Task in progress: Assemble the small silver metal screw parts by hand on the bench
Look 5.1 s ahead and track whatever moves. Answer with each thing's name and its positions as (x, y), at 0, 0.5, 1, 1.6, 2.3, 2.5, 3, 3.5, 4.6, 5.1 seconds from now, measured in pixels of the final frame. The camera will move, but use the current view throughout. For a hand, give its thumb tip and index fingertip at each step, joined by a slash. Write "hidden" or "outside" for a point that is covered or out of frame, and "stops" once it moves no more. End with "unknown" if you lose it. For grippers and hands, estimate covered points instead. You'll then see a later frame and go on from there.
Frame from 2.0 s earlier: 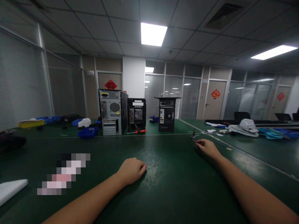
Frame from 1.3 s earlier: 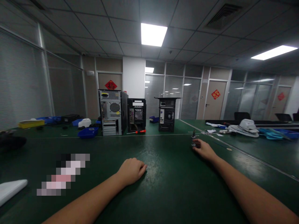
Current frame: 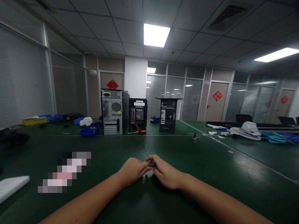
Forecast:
small silver metal screw part: (152, 164) (152, 167) (175, 146) (196, 144) (201, 149) stops
left hand: (150, 168)/(146, 170) (150, 170)/(144, 174) (151, 167)/(142, 175) stops
right hand: (154, 169)/(147, 161) (150, 174)/(145, 165) (173, 147)/(172, 147) (196, 144)/(194, 143) (204, 145)/(202, 144) (203, 146)/(202, 146) (200, 145)/(199, 145) (201, 146)/(200, 146) (199, 147)/(197, 145) (196, 147)/(199, 149)

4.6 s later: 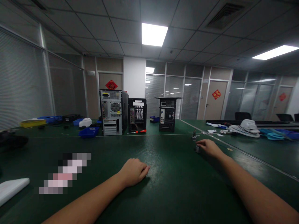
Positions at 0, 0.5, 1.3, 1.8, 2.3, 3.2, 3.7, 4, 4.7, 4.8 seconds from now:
small silver metal screw part: (197, 149) (198, 148) (170, 154) (156, 165) (155, 163) (153, 165) (161, 158) (186, 146) (195, 145) (195, 145)
left hand: (150, 167)/(142, 175) (150, 167)/(142, 175) (149, 167)/(146, 169) (150, 169)/(149, 167) (150, 167)/(149, 165) (150, 169)/(147, 166) stops
right hand: (199, 145)/(196, 144) (195, 145)/(198, 147) (169, 159)/(165, 149) (157, 172)/(151, 158) (156, 168)/(151, 160) (154, 168)/(151, 166) (160, 160)/(159, 158) (184, 148)/(183, 147) (193, 147)/(192, 145) (193, 146)/(191, 143)

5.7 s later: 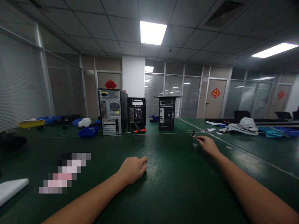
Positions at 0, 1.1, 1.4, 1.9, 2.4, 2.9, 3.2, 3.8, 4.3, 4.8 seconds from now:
right hand: (198, 139)/(195, 139) (195, 141)/(192, 137) (194, 142)/(192, 138) (194, 142)/(192, 139) (194, 143)/(191, 140) (192, 144)/(195, 145) (193, 142)/(193, 144) (193, 144)/(195, 146) (198, 142)/(195, 142) (198, 142)/(199, 144)

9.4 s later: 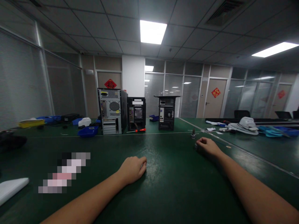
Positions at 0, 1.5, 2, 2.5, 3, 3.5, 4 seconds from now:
small silver metal screw part: (196, 146) (180, 149) (151, 164) (150, 162) (153, 165) (150, 168) (176, 144)
left hand: (145, 164)/(145, 165) (146, 164)/(144, 165) (148, 164)/(147, 165) (148, 164)/(148, 164) (150, 169)/(148, 168) (150, 173)/(147, 172) (151, 169)/(147, 169)
right hand: (198, 142)/(197, 144) (179, 151)/(173, 145) (154, 169)/(146, 162) (157, 165)/(147, 154) (156, 169)/(150, 164) (151, 173)/(149, 169) (173, 145)/(173, 146)

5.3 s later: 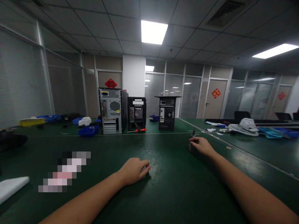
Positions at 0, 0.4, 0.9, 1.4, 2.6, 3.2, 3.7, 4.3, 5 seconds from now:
small silver metal screw part: (190, 147) (190, 147) (190, 146) (191, 146) (189, 147) (189, 148) (187, 146) (154, 163) (159, 157)
right hand: (191, 143)/(189, 142) (191, 143)/(189, 142) (191, 143)/(190, 143) (192, 142)/(191, 142) (190, 143)/(188, 142) (190, 144)/(188, 143) (186, 150)/(186, 146) (157, 169)/(149, 153) (159, 161)/(154, 155)

